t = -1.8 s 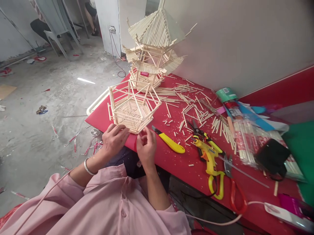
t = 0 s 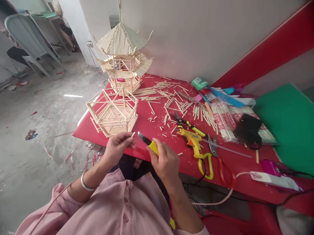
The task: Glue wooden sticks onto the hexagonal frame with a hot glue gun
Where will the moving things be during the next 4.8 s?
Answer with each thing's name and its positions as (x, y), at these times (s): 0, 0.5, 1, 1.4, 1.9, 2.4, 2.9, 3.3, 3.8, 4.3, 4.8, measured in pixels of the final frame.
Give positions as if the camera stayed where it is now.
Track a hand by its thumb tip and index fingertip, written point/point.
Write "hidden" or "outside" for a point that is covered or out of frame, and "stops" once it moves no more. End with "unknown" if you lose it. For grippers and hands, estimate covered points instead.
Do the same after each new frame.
yellow utility knife: (153, 146) (151, 148) (160, 155) (175, 147) (144, 163) (175, 149) (149, 164) (146, 164) (179, 144) (160, 142) (162, 142)
thin wooden stick: (132, 137) (135, 145) (135, 168) (121, 169) (117, 175) (114, 169) (120, 173) (122, 172) (122, 180) (136, 154) (141, 151)
left hand: (135, 138)/(134, 137) (142, 143)/(140, 145) (147, 158)/(144, 163) (128, 167)/(128, 164) (126, 167)/(127, 166) (122, 171)/(123, 168) (130, 165)/(130, 164) (133, 165)/(130, 167) (125, 172)/(126, 170) (144, 151)/(143, 147) (147, 148)/(146, 146)
right hand: (149, 146)/(153, 137) (155, 147)/(153, 141) (165, 152)/(159, 143) (180, 149)/(175, 138) (150, 159)/(144, 152) (177, 149)/(172, 139) (154, 160)/(147, 152) (153, 159)/(146, 151) (174, 146)/(171, 139) (162, 144)/(167, 135) (193, 148)/(197, 149)

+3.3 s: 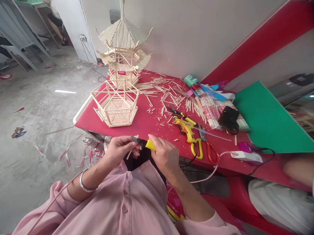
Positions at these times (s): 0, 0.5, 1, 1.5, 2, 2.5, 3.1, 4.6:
yellow utility knife: (150, 145) (177, 128) (159, 128) stops
yellow hot glue gun: (185, 127) (185, 127) (185, 127) (189, 124) (184, 115) (165, 112) (165, 112) (189, 131)
thin wooden stick: (131, 149) (131, 155) (140, 137) (144, 135) (143, 136) (144, 132) (150, 133) (151, 137)
left hand: (141, 142)/(137, 146) (135, 148)/(134, 149) (149, 133)/(146, 131) (151, 132)/(148, 131) (149, 133)/(147, 133) (148, 132)/(148, 132) (154, 133)/(153, 133) (155, 137)/(154, 139)
right hand: (155, 142)/(149, 135) (172, 131)/(170, 126) (162, 130)/(165, 123) (187, 134)/(190, 136) (183, 125)/(186, 127) (196, 135)/(202, 134) (185, 130)/(188, 127) (189, 142)/(192, 143)

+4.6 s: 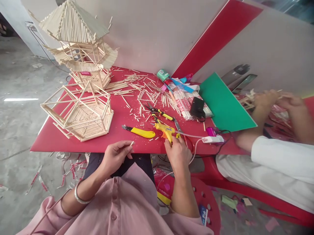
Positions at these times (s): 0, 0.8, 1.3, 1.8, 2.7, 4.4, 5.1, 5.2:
yellow hot glue gun: (166, 131) (164, 123) (162, 125) (162, 125) (162, 125) (162, 125) (165, 125) (170, 123)
scissors with yellow and red handles: (181, 134) (181, 134) (180, 135) (187, 164) (137, 157) (128, 116) stops
thin wooden stick: (130, 146) (135, 149) (133, 146) (124, 143) (117, 147) (101, 139) (99, 139) (98, 139)
left hand: (134, 146)/(134, 147) (137, 150)/(137, 150) (135, 148)/(136, 147) (125, 143)/(126, 142) (118, 145)/(122, 150) (98, 144)/(102, 146) (96, 136)/(101, 140) (94, 135)/(98, 140)
right hand: (168, 140)/(171, 139) (163, 131)/(165, 131) (181, 143)/(187, 138) (184, 172)/(190, 159) (130, 158)/(131, 148) (110, 137)/(107, 141) (163, 133)/(165, 134) (163, 131)/(167, 131)

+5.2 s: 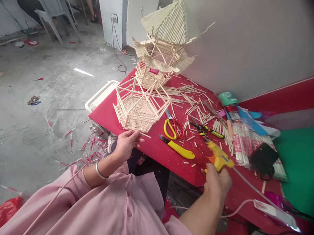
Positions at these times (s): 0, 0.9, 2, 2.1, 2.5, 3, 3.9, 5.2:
yellow hot glue gun: (219, 157) (142, 134) (139, 132) (140, 132) (139, 131) (163, 141) (159, 135) (167, 139)
thin wooden stick: (142, 134) (131, 135) (130, 135) (130, 135) (130, 134) (134, 131) (132, 130) (139, 131)
left hand: (142, 129)/(140, 134) (131, 130)/(131, 133) (131, 129)/(133, 132) (131, 129)/(133, 132) (131, 129)/(133, 131) (136, 126)/(133, 132) (133, 126)/(135, 129) (139, 126)/(138, 131)
right hand: (205, 161)/(210, 163) (138, 141)/(143, 135) (136, 138)/(143, 134) (137, 138)/(143, 133) (135, 136)/(142, 131) (159, 149)/(167, 145) (155, 142)/(164, 139) (163, 148)/(163, 147)

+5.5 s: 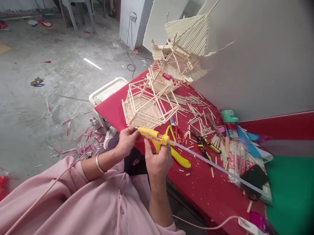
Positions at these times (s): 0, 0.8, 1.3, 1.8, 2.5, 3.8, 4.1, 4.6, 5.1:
yellow hot glue gun: (155, 138) (168, 139) (151, 130) (151, 129) (160, 135) (171, 143) (180, 155) (185, 158) (186, 160)
left hand: (145, 129)/(143, 132) (142, 125)/(141, 130) (141, 126)/(142, 129) (140, 126)/(141, 129) stops
right hand: (146, 140)/(160, 137) (157, 140)/(167, 141) (148, 134)/(154, 132) (149, 135)/(155, 132) (157, 139)/(164, 137) (164, 145)/(170, 148) (178, 161)/(177, 163) (188, 164)/(188, 165) (188, 165)/(195, 165)

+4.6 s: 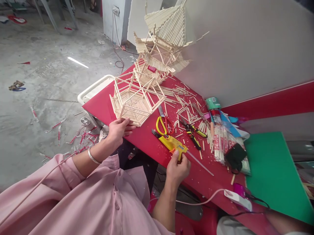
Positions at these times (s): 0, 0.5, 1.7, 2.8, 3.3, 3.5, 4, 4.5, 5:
left hand: (129, 118)/(131, 122) (130, 118)/(130, 121) (130, 118)/(131, 121) (130, 117)/(131, 121) (131, 117)/(131, 122) (126, 120)/(123, 122) (121, 116)/(119, 116) stops
right hand: (177, 150)/(179, 151) (177, 150)/(184, 149) (138, 123)/(139, 121) (139, 122)/(139, 121) (138, 121)/(139, 122) stops

